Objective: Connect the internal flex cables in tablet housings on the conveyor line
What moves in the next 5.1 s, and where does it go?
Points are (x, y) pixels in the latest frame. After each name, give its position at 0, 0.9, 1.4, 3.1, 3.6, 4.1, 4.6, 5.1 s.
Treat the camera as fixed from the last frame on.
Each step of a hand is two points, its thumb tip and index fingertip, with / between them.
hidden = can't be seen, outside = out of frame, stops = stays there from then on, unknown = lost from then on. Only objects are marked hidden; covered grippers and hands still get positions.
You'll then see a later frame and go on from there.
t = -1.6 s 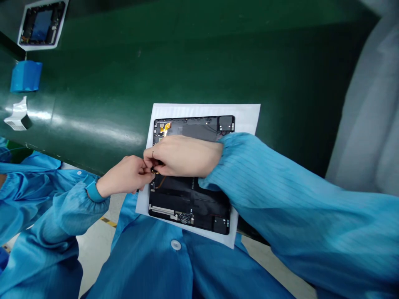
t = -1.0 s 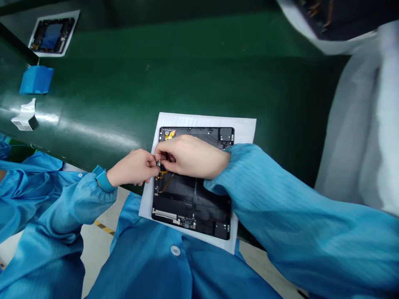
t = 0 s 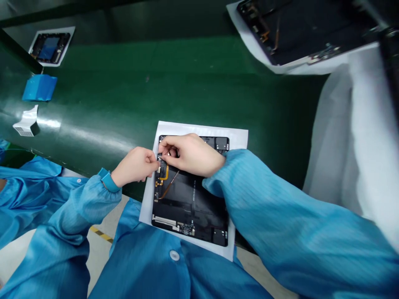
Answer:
black tablet housing on white foam sheet: (191, 189) (193, 189) (193, 189) (58, 124) stops
black tablet housing on white foam sheet: (302, 23) (302, 23) (302, 23) hidden (181, 163) (197, 191) (199, 191) (206, 186)
left hand: (156, 165)/(153, 170) (161, 154)/(162, 159) (168, 150)/(165, 156) (133, 177)/(134, 173) (130, 159)/(128, 151) (165, 165)/(164, 167) (146, 167)/(149, 161) (155, 162)/(155, 161)
right hand: (168, 156)/(160, 156) (179, 160)/(175, 163) (180, 158)/(179, 163) unknown

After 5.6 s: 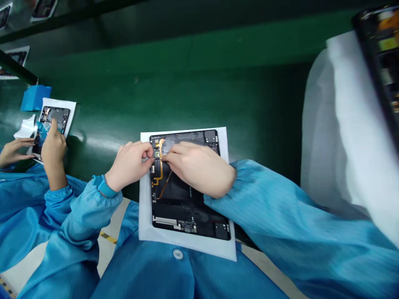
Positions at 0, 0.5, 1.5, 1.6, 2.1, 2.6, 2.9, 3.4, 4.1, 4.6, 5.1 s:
left hand: (150, 160)/(151, 160) (161, 155)/(157, 159) (155, 155)/(158, 154) (148, 161)/(152, 159) (143, 172)/(143, 164) (153, 188)/(150, 192) (151, 190)/(150, 192) (151, 180)/(150, 182) (152, 168)/(148, 174) (152, 163)/(148, 168) (153, 164)/(149, 168)
right hand: (168, 161)/(166, 164) (177, 161)/(176, 166) (182, 159)/(178, 162) (178, 160)/(172, 163) (162, 180)/(158, 185) (160, 178)/(155, 182) (161, 169)/(154, 174) (159, 162)/(154, 166) (159, 157)/(152, 158) stops

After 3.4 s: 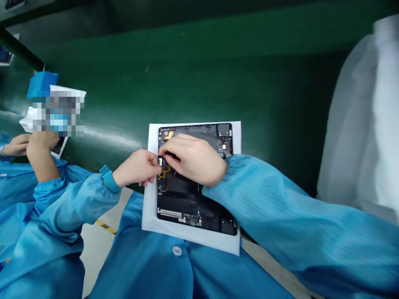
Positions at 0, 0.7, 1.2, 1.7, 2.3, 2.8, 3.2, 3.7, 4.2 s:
left hand: (156, 172)/(155, 174) (158, 160)/(153, 166) (158, 155)/(154, 160) (159, 157)/(155, 160) (157, 151)/(156, 157) (159, 147)/(161, 150) (155, 155)/(153, 159) stops
right hand: (166, 154)/(160, 158) (166, 149)/(158, 150) (166, 149)/(159, 151) (166, 150)/(159, 150) (172, 152)/(168, 155) (180, 152)/(176, 156) (165, 151)/(164, 152) (168, 149)/(163, 150) (174, 152)/(167, 156)

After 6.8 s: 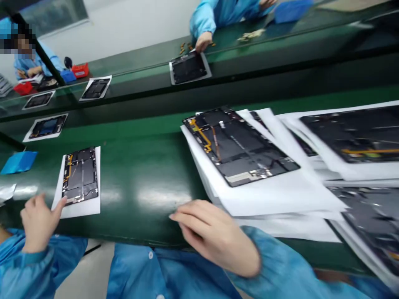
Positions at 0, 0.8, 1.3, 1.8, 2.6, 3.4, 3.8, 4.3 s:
black tablet housing on white foam sheet: (238, 145) (231, 141) (240, 139) (208, 162) (163, 222) stops
right hand: (185, 217)/(173, 216) (282, 154)/(277, 153) (282, 142)/(278, 148) (237, 189)/(235, 194) unknown

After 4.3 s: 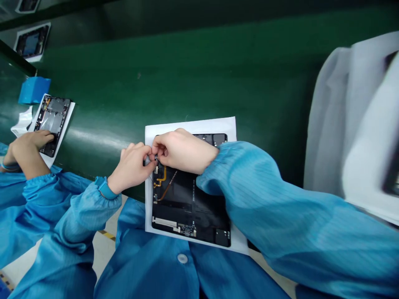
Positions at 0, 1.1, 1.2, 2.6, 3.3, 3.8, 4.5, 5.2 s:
left hand: (153, 162)/(151, 164) (155, 155)/(157, 159) (158, 154)/(158, 160) (165, 151)/(168, 157) (173, 151)/(171, 156) (152, 184)/(154, 182) (155, 190)/(152, 195) (155, 186)/(150, 190)
right hand: (164, 154)/(156, 158) (178, 165)/(171, 168) (180, 166)/(174, 167) (183, 163)/(180, 167) (186, 163)/(184, 167) (162, 185)/(159, 186) (164, 182)/(160, 187) (163, 169)/(158, 173)

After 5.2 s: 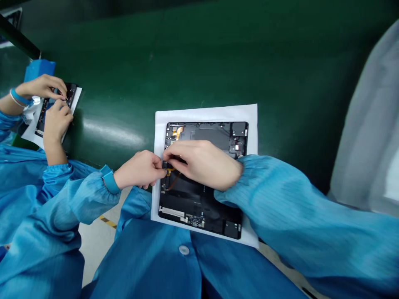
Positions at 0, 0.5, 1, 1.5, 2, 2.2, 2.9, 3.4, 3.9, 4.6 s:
black tablet housing on white foam sheet: (203, 179) (203, 179) (202, 180) (201, 178) (202, 178) (201, 177) (201, 178) (201, 179) (201, 179) (193, 186)
left hand: (161, 175)/(156, 179) (161, 170)/(155, 176) (161, 165)/(156, 170) (162, 157)/(158, 163) (164, 153)/(157, 160) (165, 151)/(157, 160) (163, 145)/(160, 151) (169, 141)/(170, 146) (173, 139)/(172, 143) (159, 200)/(154, 203)
right hand: (171, 158)/(165, 162) (171, 150)/(165, 153) (172, 147)/(166, 150) (173, 146)/(166, 149) (173, 144)/(166, 146) (173, 142)/(166, 144) (177, 144)/(172, 149) (189, 147)/(186, 151) (192, 146)/(192, 154) (189, 147)/(183, 149)

